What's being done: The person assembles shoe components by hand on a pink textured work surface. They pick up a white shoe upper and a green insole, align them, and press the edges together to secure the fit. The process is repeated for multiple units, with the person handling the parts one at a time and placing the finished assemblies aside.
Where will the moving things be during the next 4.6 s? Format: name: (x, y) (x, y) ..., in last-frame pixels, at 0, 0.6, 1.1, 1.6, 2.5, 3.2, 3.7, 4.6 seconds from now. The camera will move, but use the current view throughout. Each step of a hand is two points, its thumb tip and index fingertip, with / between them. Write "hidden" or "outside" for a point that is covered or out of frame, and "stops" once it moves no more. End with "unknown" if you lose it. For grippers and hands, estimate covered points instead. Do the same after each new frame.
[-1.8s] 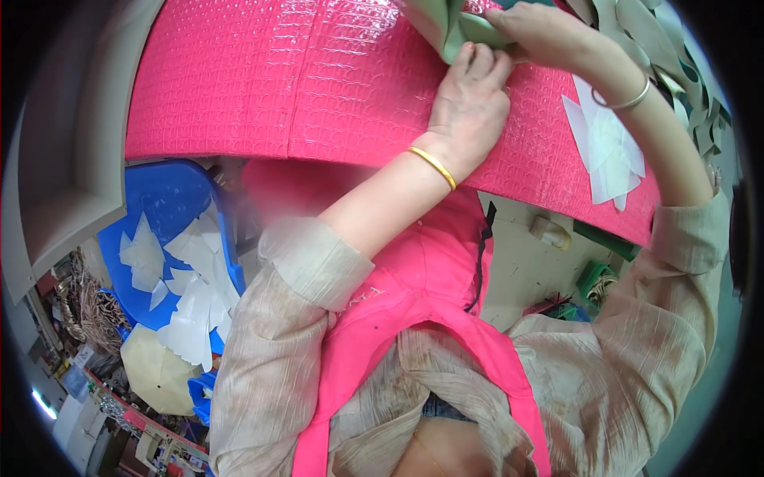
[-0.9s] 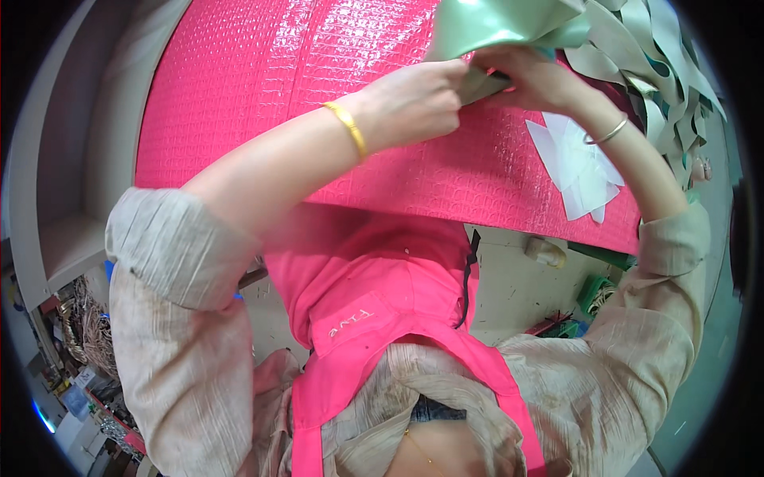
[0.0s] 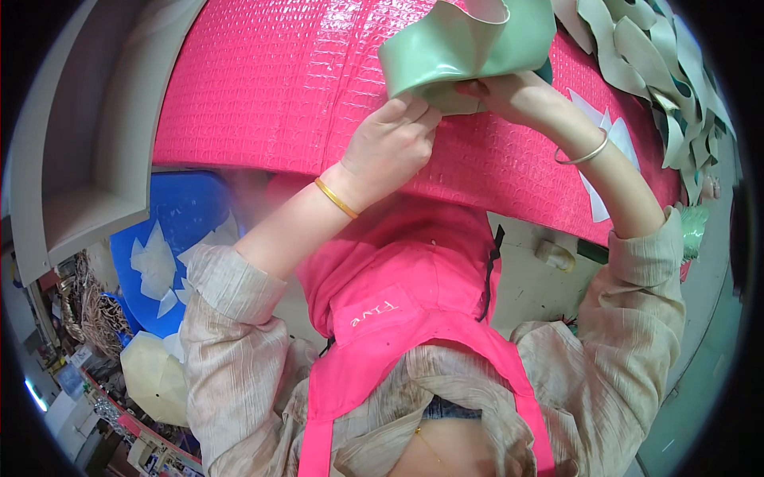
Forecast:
glossy mint green shoe upper: (466, 48) (463, 51) (456, 50) (454, 54) (491, 52) (512, 54) (481, 23) (491, 61)
left hand: (419, 133)/(428, 119) (445, 138)/(461, 108) (455, 137)/(472, 105) (477, 128)/(493, 101) (504, 117)/(506, 100) (500, 127)/(500, 103) (466, 139)/(461, 125) (541, 158)/(539, 139)
right hand: (461, 85)/(459, 73) (450, 78)/(426, 61) (482, 83)/(476, 72) (480, 69)/(467, 54) (500, 64)/(491, 49) (518, 107)/(498, 75) (492, 129)/(472, 100) (574, 99)/(553, 44)

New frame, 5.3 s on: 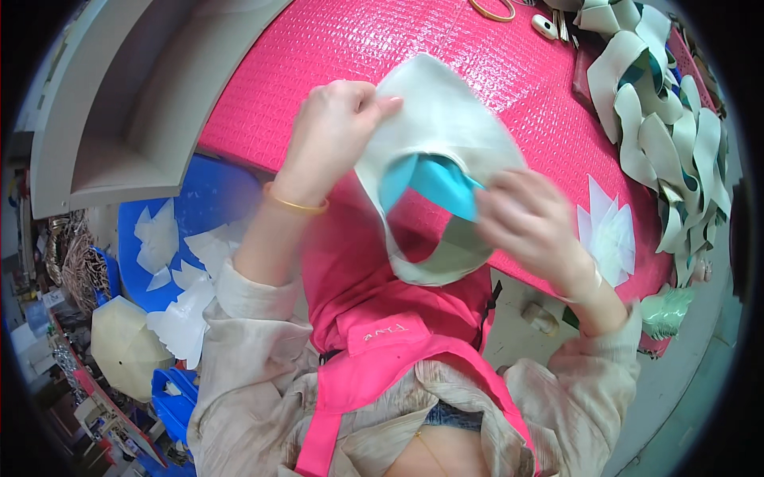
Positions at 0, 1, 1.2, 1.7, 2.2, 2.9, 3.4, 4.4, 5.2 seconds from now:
glossy mint green shoe upper: (436, 155) (512, 162) (488, 219) (488, 201) (493, 179) (515, 243) (515, 214) (496, 186) (487, 262)
left hand: (393, 102)/(375, 113) (458, 141)/(447, 135) (429, 213)/(443, 203) (462, 231)/(456, 196) (455, 257)/(461, 240) (450, 250)/(454, 221) (454, 221)/(462, 194) (436, 313)/(452, 299) (485, 227)/(498, 198)
right hand: (489, 219)/(482, 211) (555, 167)/(547, 156) (532, 225)/(527, 216) (516, 204)/(500, 158) (515, 159)/(510, 131) (467, 190)/(461, 174) (472, 177)/(471, 157) (504, 189)/(501, 169) (497, 173)/(502, 156)

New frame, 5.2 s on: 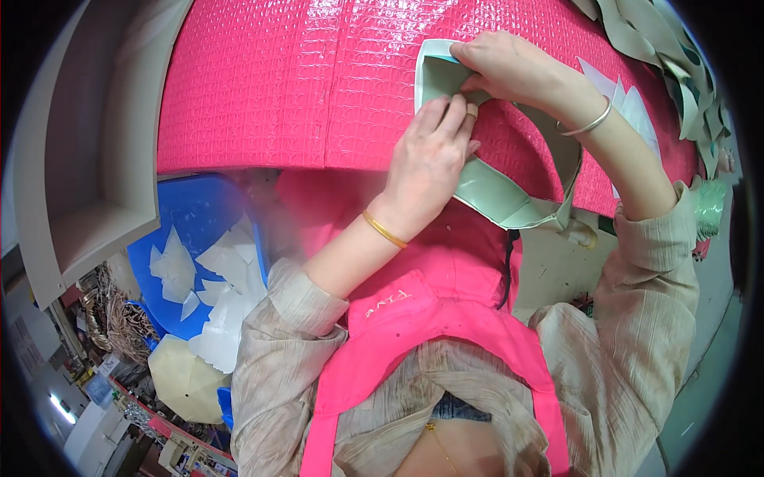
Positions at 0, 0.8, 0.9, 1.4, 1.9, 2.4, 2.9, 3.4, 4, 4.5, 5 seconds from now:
glossy mint green shoe upper: (489, 185) (481, 71) (515, 103) (468, 116) (478, 79) (511, 78) (542, 116) (548, 128) (536, 138) (535, 132) (499, 93)
left hand: (474, 144)/(476, 106) (491, 125)/(490, 100) (494, 105)/(493, 82) (542, 91)/(530, 76) (491, 131)/(496, 103) (496, 123)/(499, 96) (502, 123)/(507, 93) (519, 138)/(535, 115) (514, 124)/(532, 104) (509, 137)/(528, 107) outside
right hand: (470, 80)/(469, 60) (537, 94)/(533, 77) (539, 98)/(538, 88) (544, 123)/(539, 91) (522, 92)/(524, 77) (512, 73)/(531, 69) (525, 95)/(537, 68) (545, 91)/(554, 81) (557, 174)/(531, 130) (550, 183)/(547, 140) (561, 119)/(543, 89)

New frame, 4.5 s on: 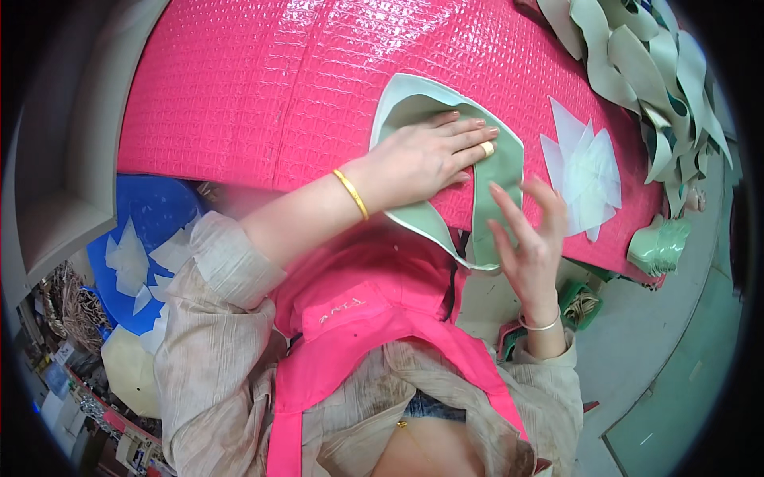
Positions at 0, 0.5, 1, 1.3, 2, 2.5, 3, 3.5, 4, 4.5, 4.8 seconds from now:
glossy mint green shoe upper: (492, 173) (461, 131) (427, 150) (421, 119) (418, 110) (416, 110) (408, 137) (442, 146) (471, 142) (406, 47) (394, 37)
left hand: (464, 174)/(489, 147) (459, 28)/(451, 2) (338, 147)/(355, 119) (328, 137)/(355, 116) (380, 173)/(385, 149) (396, 160)/(394, 120) (339, 175)/(349, 165) (331, 155)/(355, 142) (391, 158)/(430, 140) (347, 22)/(371, 12) (354, 1)/(362, 6)
right hand: (499, 224)/(502, 184) (520, 164)/(508, 133) (472, 174)/(449, 124) (385, 202)/(384, 112) (403, 171)/(408, 147) (428, 144)/(429, 130) (437, 215)/(422, 174) (377, 229)/(368, 161) (520, 155)/(514, 124) (422, 128)/(439, 128) (365, 78)/(392, 112)

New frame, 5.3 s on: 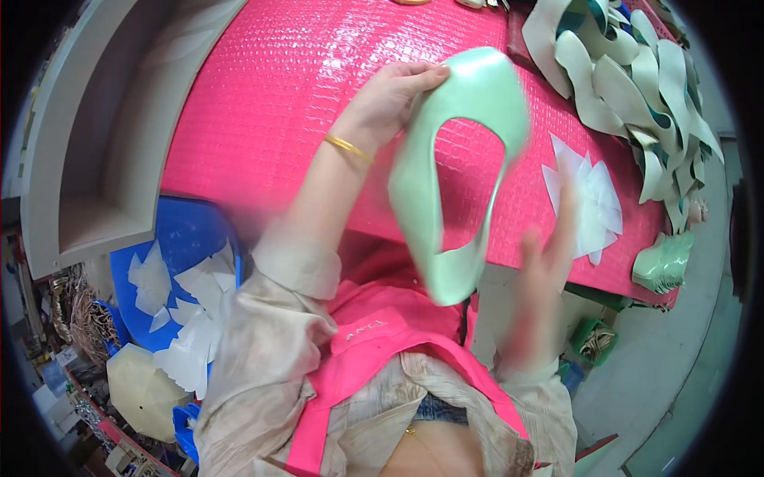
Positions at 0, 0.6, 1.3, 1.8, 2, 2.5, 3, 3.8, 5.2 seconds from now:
glossy mint green shoe upper: (454, 131) (507, 146) (425, 180) (426, 179) (427, 181) (434, 174) (559, 266) (652, 266) (668, 268)
left hand: (448, 72)/(456, 77) (482, 196)/(474, 195) (335, 134)/(329, 98) (380, 234)/(397, 218) (385, 234)/(398, 219) (375, 151)/(354, 90) (531, 256)/(547, 219) (550, 227)/(559, 219) (607, 163)/(618, 159)
right hand: (500, 215)/(525, 176) (540, 132)/(527, 134) (487, 197)/(474, 182) (446, 241)/(424, 216) (450, 248)/(430, 226) (417, 217)/(423, 190) (556, 332)/(574, 301) (689, 250)/(685, 251) unknown

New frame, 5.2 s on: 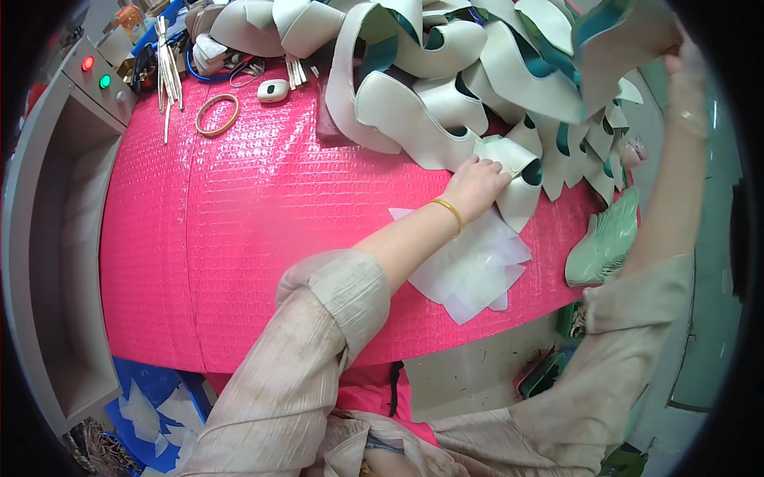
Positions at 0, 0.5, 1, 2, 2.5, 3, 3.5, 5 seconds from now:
white shoe upper with teal lining: hidden (583, 214) (576, 223) (273, 429) (262, 397) (289, 275) stops
translucent white pointed sheet: hidden hidden hidden hidden hidden (469, 281) (490, 262) (514, 326)
left hand: (488, 191)/(500, 179) (560, 118)/(538, 139) (552, 175)/(545, 155) (267, 449)/(273, 411) (245, 418)/(245, 403) (410, 256)/(431, 224) (457, 255)/(470, 195) (500, 293)/(495, 284)

